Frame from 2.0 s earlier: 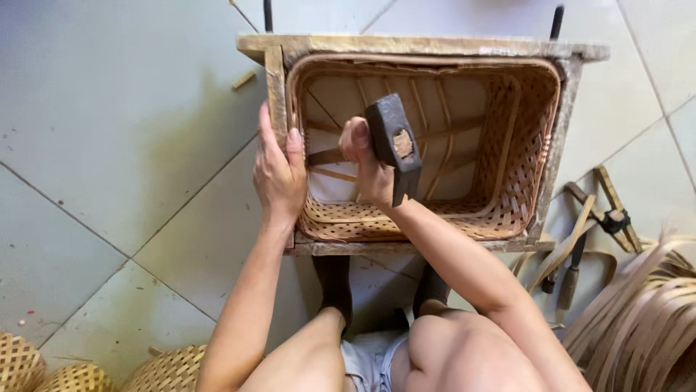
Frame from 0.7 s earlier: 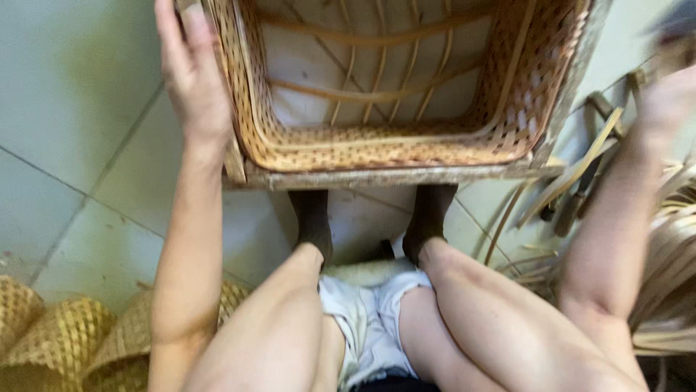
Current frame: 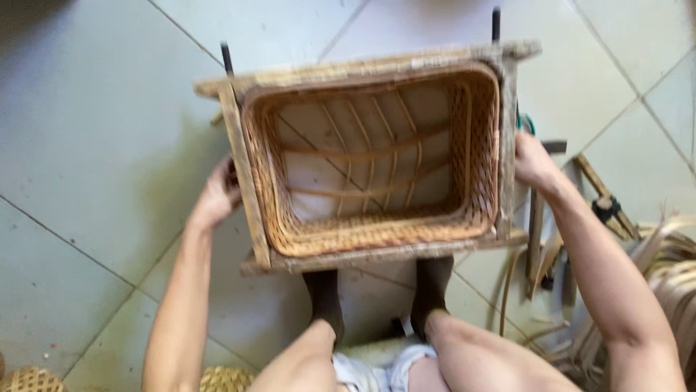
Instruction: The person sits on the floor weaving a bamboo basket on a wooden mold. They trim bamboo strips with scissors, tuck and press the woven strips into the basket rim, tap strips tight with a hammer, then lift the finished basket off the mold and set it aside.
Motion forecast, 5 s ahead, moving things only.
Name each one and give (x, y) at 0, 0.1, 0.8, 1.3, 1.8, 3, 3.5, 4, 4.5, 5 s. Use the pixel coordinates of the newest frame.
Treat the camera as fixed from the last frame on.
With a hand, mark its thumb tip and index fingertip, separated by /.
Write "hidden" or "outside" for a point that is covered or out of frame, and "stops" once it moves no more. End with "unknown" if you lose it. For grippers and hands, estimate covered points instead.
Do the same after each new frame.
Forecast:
wooden mold with woven basket and braces: (372, 161) (372, 170) (362, 141) (369, 156) (366, 155) (368, 156) (222, 164) (144, 176) (58, 155) (58, 155)
hammer with wooden handle: (537, 207) (537, 207) (537, 207) (537, 207) (537, 207) (537, 207) (537, 207) (537, 207) (538, 210) (583, 91)
left hand: (252, 184)/(245, 151) (252, 191)/(243, 162) (220, 187)/(214, 177) (215, 146)/(187, 123) (250, 191)/(218, 146) (298, 152)/(280, 112) (383, 162)/(400, 111) (258, 158)/(270, 127) (133, 139)/(95, 82) (132, 134)/(99, 98)
right hand: (492, 152)/(494, 144) (495, 156)/(501, 148) (484, 142)/(494, 124) (486, 154)/(481, 132) (480, 180)/(484, 161) (484, 154)/(472, 146) (358, 186)/(344, 176) (503, 171)/(520, 146) (516, 227)/(524, 217) (541, 145)/(539, 166)

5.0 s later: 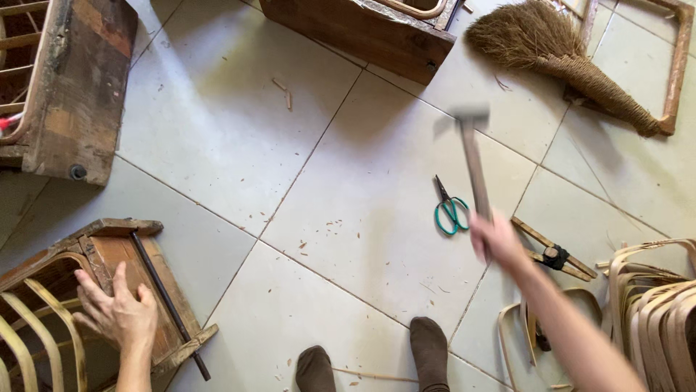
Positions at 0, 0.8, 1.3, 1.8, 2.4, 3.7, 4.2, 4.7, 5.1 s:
hammer with wooden handle: (474, 174) (412, 103) (407, 177) (447, 246) (517, 258) (516, 216) stops
dark wooden mold with woven basket: (364, 27) (379, 39) (369, 78) (362, 81) (361, 217) (355, 210) (371, 232) (394, 270) (395, 268)
bunch of bent bamboo brace strips: hidden (358, 222) (358, 222) (358, 222) (358, 222) (358, 222) (358, 222) (385, 273) (395, 266)
left hand: (141, 282)/(118, 259) (156, 278)/(117, 257) (337, 198)/(347, 178) (386, 167)/(391, 129) (382, 335)/(385, 294) unknown
right hand: (470, 216)/(478, 233) (406, 164)/(415, 169) (403, 243)/(402, 247) (443, 289)/(440, 300) (497, 290)/(490, 294) (366, 288)/(369, 258) (389, 320)/(397, 301) (333, 328)/(350, 312) (333, 278)/(338, 272)

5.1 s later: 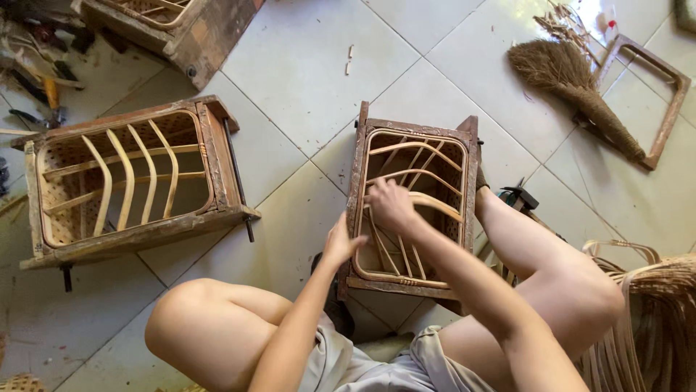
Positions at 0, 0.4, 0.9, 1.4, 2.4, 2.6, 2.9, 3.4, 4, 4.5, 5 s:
bunch of bent bamboo brace strips: (419, 199) (421, 199) (438, 174) (427, 162) (440, 205) (440, 205) (450, 197) (422, 190) (439, 186) (408, 192) (385, 179)
left hand: (371, 237)/(344, 201) (365, 218)/(345, 195) (364, 222)/(346, 200) (365, 221)/(346, 199) (363, 222)/(345, 202) (363, 223)/(346, 203) (363, 222)/(346, 201) (365, 217)/(346, 197) (366, 222)/(348, 201) (366, 207)/(349, 199) (419, 207)/(415, 193)
right hand: (365, 204)/(370, 202) (352, 215)/(375, 211) (372, 184)/(386, 171) (374, 187)/(384, 190) (430, 144)/(431, 155) (430, 146)/(429, 154) (430, 143)/(428, 147) (415, 144)/(414, 148) (426, 147)/(424, 147) (398, 138)/(401, 147) (364, 149)/(360, 142)

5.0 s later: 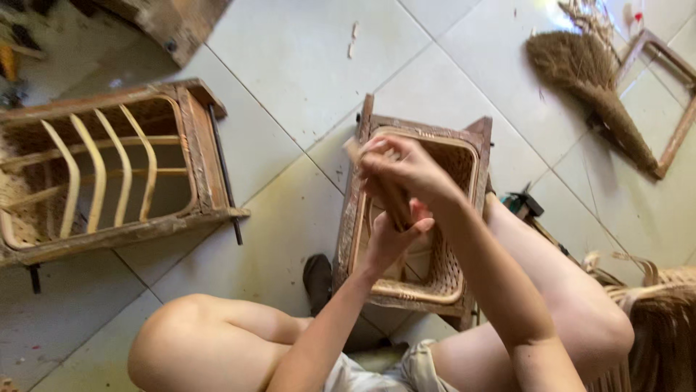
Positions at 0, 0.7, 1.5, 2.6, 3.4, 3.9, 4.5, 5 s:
bunch of bent bamboo brace strips: (389, 191) (311, 152) (189, 81) stops
long dark bamboo brace strips: (383, 224) (383, 224) (383, 224) (392, 209) (499, 242) (535, 273) stops
left hand: (424, 220)/(420, 202) (312, 167)/(321, 158) (370, 209)/(347, 182) (365, 218)/(344, 193) (368, 212)/(348, 188) (365, 214)/(345, 190) stops
right hand: (369, 159)/(363, 147) (337, 168)/(331, 154) (314, 112)/(306, 96) (377, 215)/(377, 212) (500, 178)/(499, 174) outside (424, 337)/(388, 317) (381, 260)/(381, 259)

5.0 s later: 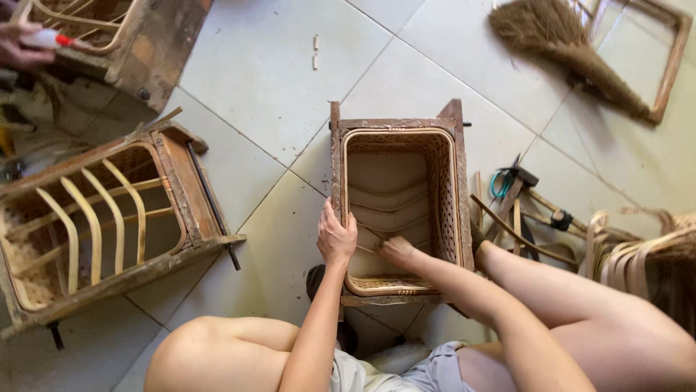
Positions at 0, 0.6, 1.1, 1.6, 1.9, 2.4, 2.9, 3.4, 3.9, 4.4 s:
dark wooden mold with woven basket: (400, 209) (391, 211) (390, 213) (391, 215) stops
bunch of short pale bamboo brace strips: (386, 223) (383, 247) (406, 229) (390, 246) (396, 213) (391, 200) (437, 196) (511, 230) stops
left hand: (350, 214)/(327, 196) (346, 222)/(323, 204) (345, 223)/(321, 206) (344, 225)/(322, 207) (345, 225)/(322, 206) (345, 225)/(322, 206) (395, 241)/(378, 216) (463, 304)/(423, 301) (464, 304)/(428, 291) (464, 299)/(433, 267)
right hand: (381, 256)/(380, 255) (369, 257)/(373, 255) (373, 252)/(369, 240) (375, 247)/(370, 242) (377, 223)/(377, 221) (371, 203)/(373, 201) (444, 204)/(437, 200) (444, 194)/(438, 187) (416, 228)/(416, 220) (425, 145)/(433, 144)

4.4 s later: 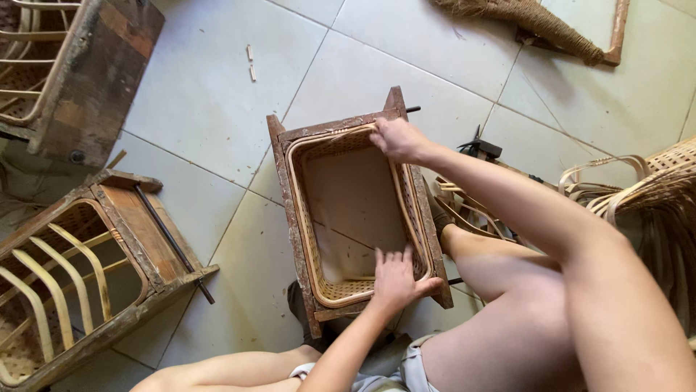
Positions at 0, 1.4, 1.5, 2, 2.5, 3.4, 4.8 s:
dark wooden mold with woven basket: (357, 216) (302, 244) (312, 242) (329, 251) (327, 245) (346, 260) (352, 246)
thin rectangular bamboo hoop: (359, 209) (498, 137) stops
left hand: (441, 282)/(409, 255) (334, 359)/(336, 340) (339, 356)/(344, 337) (262, 158)/(255, 157) (266, 175)/(268, 184) (278, 169)/(278, 173) (284, 162)/(283, 174)
right hand: (372, 135)/(382, 132) (498, 258)/(502, 242) (497, 254)/(502, 236) (437, 200)/(441, 190) (385, 170)/(386, 164) (380, 155)/(385, 152) (383, 149)/(390, 137)

